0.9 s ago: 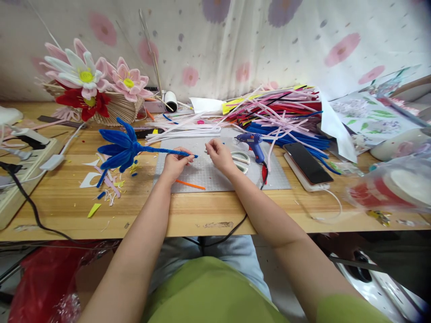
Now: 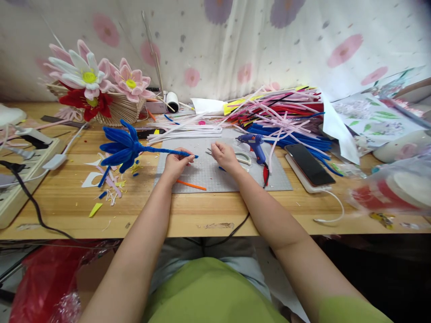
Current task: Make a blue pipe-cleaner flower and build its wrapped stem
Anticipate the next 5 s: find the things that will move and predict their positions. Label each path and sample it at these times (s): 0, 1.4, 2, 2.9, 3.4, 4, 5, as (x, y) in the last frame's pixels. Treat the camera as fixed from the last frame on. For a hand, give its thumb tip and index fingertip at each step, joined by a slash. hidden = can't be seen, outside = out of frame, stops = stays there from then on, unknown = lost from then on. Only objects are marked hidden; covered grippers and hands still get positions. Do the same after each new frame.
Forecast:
white-handled scissors: (238, 159) (218, 159) (215, 163) (221, 160) (221, 165) (221, 166) (210, 167)
left hand: (196, 156)/(192, 155) (191, 152)/(187, 151) (192, 152)/(187, 151) (145, 144)/(151, 147) (134, 143)/(144, 151) (145, 144)/(149, 142) (145, 145)/(148, 144)
right hand: (210, 145)/(213, 154) (214, 166)/(220, 157) (211, 168)/(218, 161) (216, 166)/(225, 161) (219, 172)/(225, 164) (217, 174)/(224, 163) (206, 173)/(213, 164)

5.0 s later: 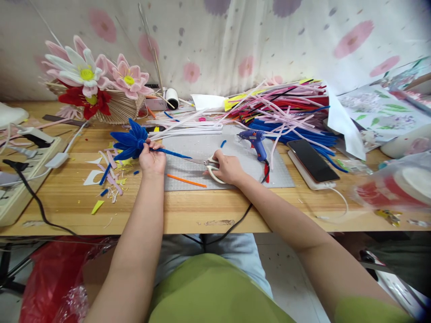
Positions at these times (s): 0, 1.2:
white-handled scissors: (210, 164) (218, 154)
right hand: (206, 170)/(213, 161) (217, 159)/(219, 153)

